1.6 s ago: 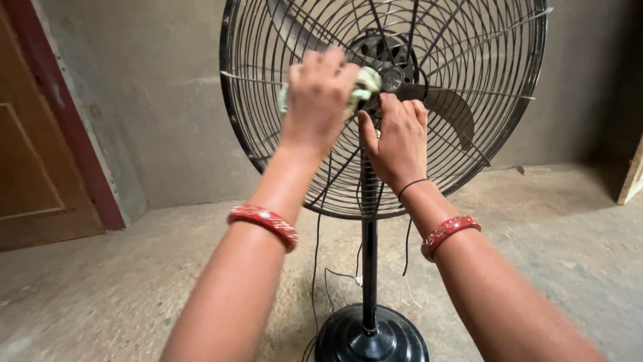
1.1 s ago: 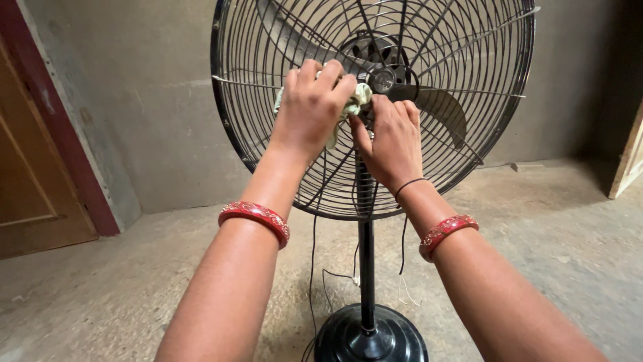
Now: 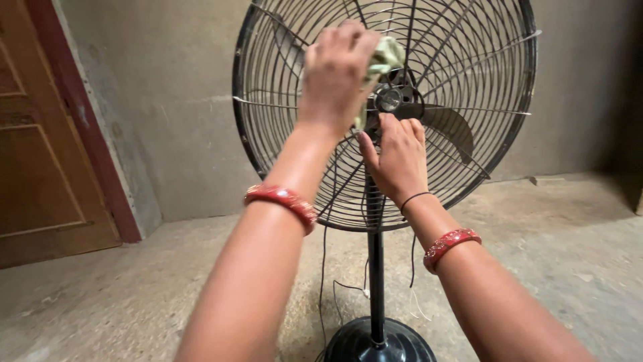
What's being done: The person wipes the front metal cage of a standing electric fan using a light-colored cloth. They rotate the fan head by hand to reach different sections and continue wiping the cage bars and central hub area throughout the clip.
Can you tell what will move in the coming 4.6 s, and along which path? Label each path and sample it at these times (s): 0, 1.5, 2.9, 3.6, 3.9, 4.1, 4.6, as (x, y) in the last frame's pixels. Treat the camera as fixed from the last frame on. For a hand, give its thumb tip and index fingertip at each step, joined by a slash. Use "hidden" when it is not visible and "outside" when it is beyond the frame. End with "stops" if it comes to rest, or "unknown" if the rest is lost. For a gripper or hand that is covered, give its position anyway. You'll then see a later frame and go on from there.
left hand: (370, 76)/(372, 41) (316, 65)/(334, 42) (370, 110)/(378, 89) (286, 49)/(258, 10) (314, 70)/(301, 44) (317, 78)/(315, 55) (363, 104)/(369, 95)
right hand: (360, 135)/(377, 120) (359, 136)/(377, 119) (368, 141)/(382, 133) (363, 136)/(380, 117) (364, 137)/(381, 118) (364, 136)/(382, 116) (368, 137)/(384, 125)

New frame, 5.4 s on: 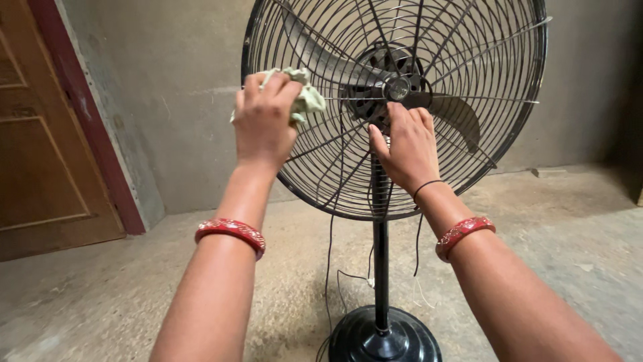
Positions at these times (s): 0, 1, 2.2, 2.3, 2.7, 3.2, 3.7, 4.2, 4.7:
left hand: (290, 108)/(298, 86) (380, 109)/(392, 87) (379, 107)/(391, 87) (378, 107)/(388, 85) (375, 105)/(383, 92) (345, 94)/(339, 87) (274, 78)/(264, 53) (305, 94)/(297, 73) (387, 104)/(393, 89)

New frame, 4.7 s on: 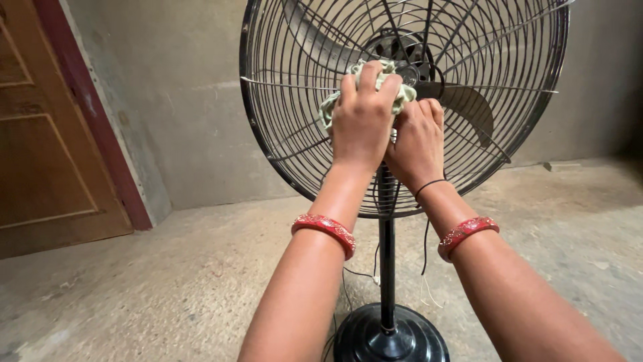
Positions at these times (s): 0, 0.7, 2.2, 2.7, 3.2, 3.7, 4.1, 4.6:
left hand: (386, 97)/(392, 80) (333, 132)/(337, 118) (289, 134)/(271, 111) (296, 123)/(280, 91) (306, 147)/(298, 116) (296, 69)/(298, 39) (293, 85)/(295, 56) (295, 40)/(302, 4)
right hand: (381, 124)/(395, 109) (377, 123)/(396, 96) (377, 122)/(396, 95) (381, 122)/(398, 98) (377, 123)/(397, 102) stops

